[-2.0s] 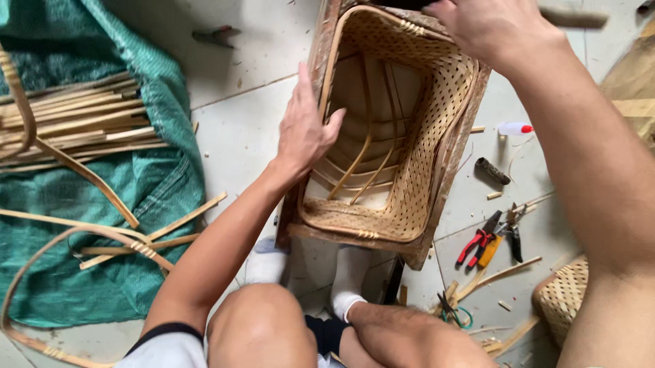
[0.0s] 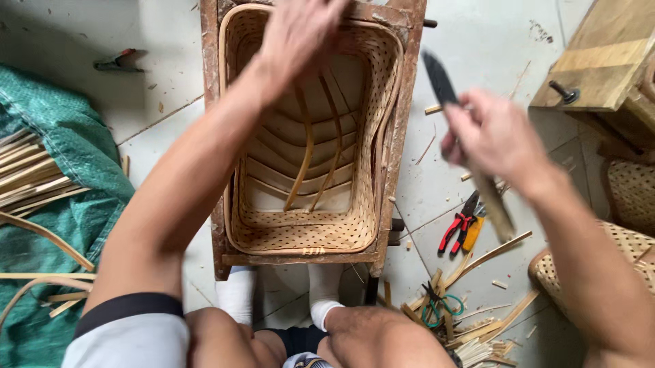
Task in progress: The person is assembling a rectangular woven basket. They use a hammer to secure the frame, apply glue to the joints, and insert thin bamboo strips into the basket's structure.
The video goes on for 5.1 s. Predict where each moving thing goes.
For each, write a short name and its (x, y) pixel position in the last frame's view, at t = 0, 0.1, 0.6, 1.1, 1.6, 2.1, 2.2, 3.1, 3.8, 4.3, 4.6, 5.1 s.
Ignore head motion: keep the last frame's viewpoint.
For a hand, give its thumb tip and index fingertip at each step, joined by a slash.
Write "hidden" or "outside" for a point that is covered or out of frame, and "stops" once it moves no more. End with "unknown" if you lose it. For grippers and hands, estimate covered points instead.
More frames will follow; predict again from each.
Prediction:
woven basket in wooden frame: hidden (304, 134) (304, 134) (304, 134) (304, 134) (336, 123) (331, 120) (338, 145) (309, 129) stops
knife with wooden handle: (469, 148) (462, 171) (431, 197) (437, 202) (449, 222) (433, 232) stops
right hand: (452, 107)/(445, 116) (440, 136)/(435, 146) (402, 148)/(402, 160) (419, 158)/(416, 162) (445, 198)/(455, 191) (392, 99)/(423, 87) (403, 92)/(414, 88) (289, 259)/(275, 234) (271, 255)/(262, 226) (290, 234)/(287, 215) (274, 239)/(270, 220) (97, 261)/(94, 220)

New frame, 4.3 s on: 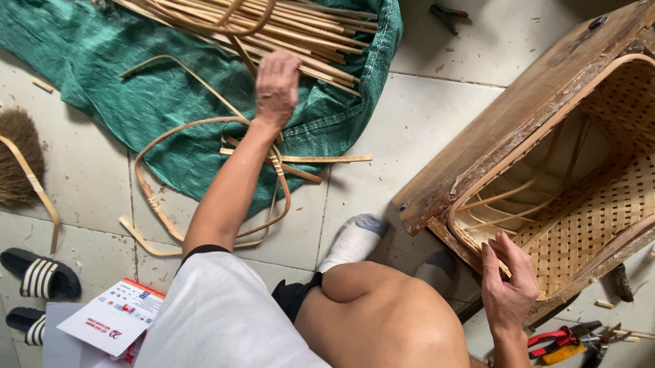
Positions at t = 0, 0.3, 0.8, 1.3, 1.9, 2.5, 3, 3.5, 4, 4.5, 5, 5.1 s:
long thin bamboo strip: (261, 56) (244, 62) (223, 58) (237, 61) (437, 160) (452, 332) outside outside (498, 281) (488, 278) stops
left hand: (297, 66)/(299, 63) (327, 114)/(337, 105) (340, 131)/(341, 118) (241, 85)/(225, 76) (267, 56)/(279, 50) (370, 57)/(375, 9) (618, 275)/(634, 262) (482, 201)/(490, 154) (552, 165)/(603, 125) (528, 164)/(574, 133) (476, 247)/(452, 227) (474, 258)/(447, 236)
right hand: (487, 249)/(503, 235) (496, 245)/(509, 230) (367, 151)/(377, 120) (397, 133)/(392, 128) (620, 164)/(589, 150) outside outside outside outside (607, 240)/(646, 231) (587, 236)/(631, 227) (587, 235)/(631, 227)

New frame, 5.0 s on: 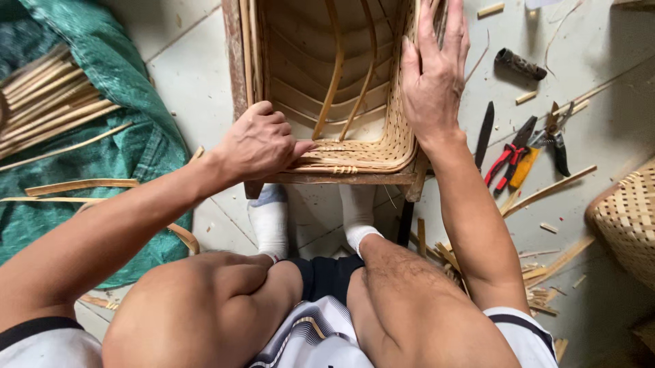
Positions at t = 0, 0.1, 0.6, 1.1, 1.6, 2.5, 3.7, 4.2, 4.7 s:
long thin bamboo strip: (343, 162) (344, 162) (347, 165) (343, 163) (352, 143) (338, 157) (347, 170) (347, 167) (347, 164)
left hand: (309, 145)/(273, 148) (314, 156)/(275, 158) (316, 159)/(286, 163) (381, 32)/(378, 23) outside outside unknown
right hand: (411, 45)/(425, 1) (409, 43)/(425, 1) (408, 46)/(421, 3) (409, 50)/(421, 6) (392, 47)/outside outside outside outside outside

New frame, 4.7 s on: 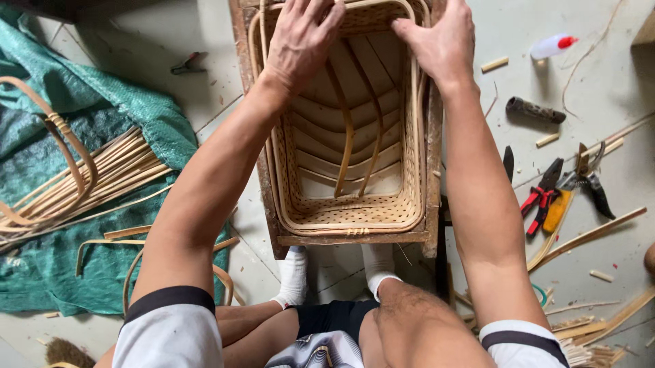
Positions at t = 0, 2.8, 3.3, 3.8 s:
long thin bamboo strip: (350, 227) (356, 221) (366, 215) (359, 207)
left hand: (331, 20)/(338, 2) (302, 44)/(261, 4) (285, 26)/(266, 25) (260, 34)/(231, 13)
right hand: (399, 25)/outside (322, 1)/(333, 5) unknown

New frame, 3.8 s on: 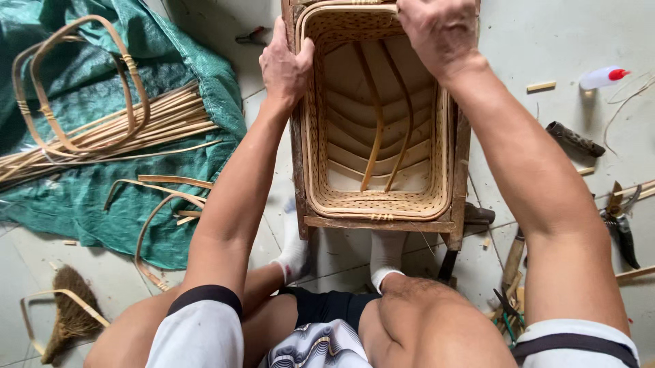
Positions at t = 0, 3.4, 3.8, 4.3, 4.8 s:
long thin bamboo strip: (377, 212) (389, 233) (360, 233) (388, 223) (395, 225)
yellow and black pruning shears: (614, 220) (614, 220) (614, 220) (586, 210) outside
left hand: (308, 35)/(284, 12) (348, 47)/(356, 42) (310, 37)/(318, 41) (355, 30)/(362, 30) (386, 13)/(391, 4)
right hand: (408, 11)/(408, 10) (395, 23)/(388, 25) (619, 200)/outside (559, 224)/(592, 219) (653, 246)/(639, 210)

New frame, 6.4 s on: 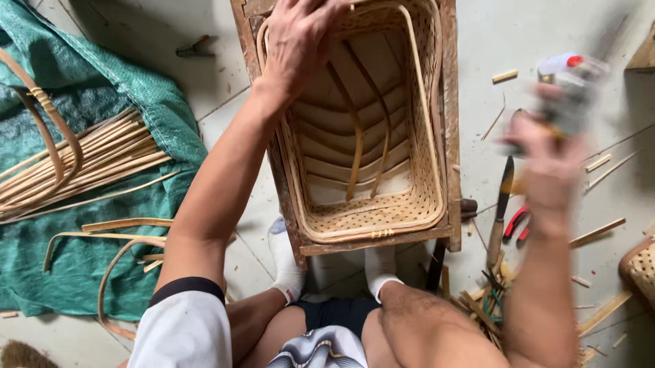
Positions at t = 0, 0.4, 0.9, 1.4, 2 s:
yellow and black pruning shears: (568, 102) (577, 179) (584, 168) stops
left hand: (328, 22)/(342, 5) (344, 32)/(345, 24) (343, 40)/(330, 24) (345, 53)/(342, 28) (352, 59)/(344, 44)
right hand: (527, 127)/(538, 101) (551, 180)/(599, 183) (346, 11)/(335, 34) (359, 20)/(370, 19) (361, 21)/(371, 22)

